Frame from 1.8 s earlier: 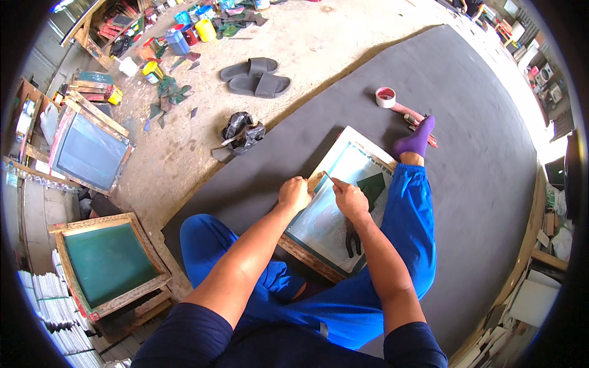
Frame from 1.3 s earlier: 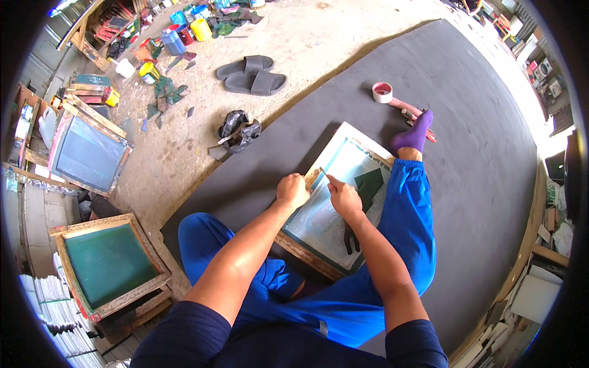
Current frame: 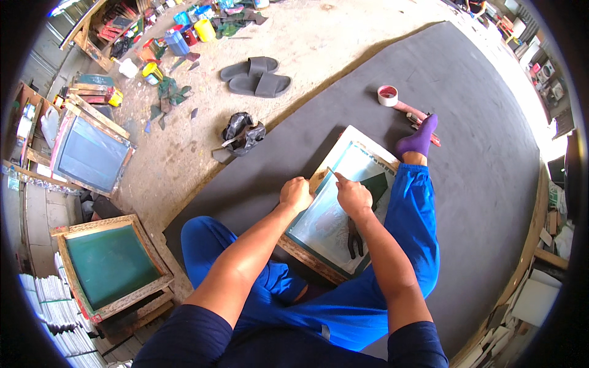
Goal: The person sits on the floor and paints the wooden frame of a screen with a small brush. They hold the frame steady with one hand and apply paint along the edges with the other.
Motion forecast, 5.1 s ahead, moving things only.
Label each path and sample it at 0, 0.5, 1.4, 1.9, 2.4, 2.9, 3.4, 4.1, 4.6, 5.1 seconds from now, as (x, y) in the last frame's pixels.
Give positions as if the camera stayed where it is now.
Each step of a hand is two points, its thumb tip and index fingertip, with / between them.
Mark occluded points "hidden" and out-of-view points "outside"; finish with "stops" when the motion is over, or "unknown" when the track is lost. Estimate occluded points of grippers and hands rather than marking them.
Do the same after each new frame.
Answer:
small thin brush: (334, 174) (336, 175) (338, 170) (338, 171) (336, 170) (337, 170) (340, 165) stops
right hand: (337, 184)/(337, 175) (338, 184)/(336, 174) (343, 180)/(341, 171) (339, 180)/(339, 171) (340, 178)/(337, 170) (340, 174)/(338, 166) (345, 174)/(342, 166) (343, 173)/(341, 163) (342, 174)/(341, 163) (342, 169)/(340, 159)

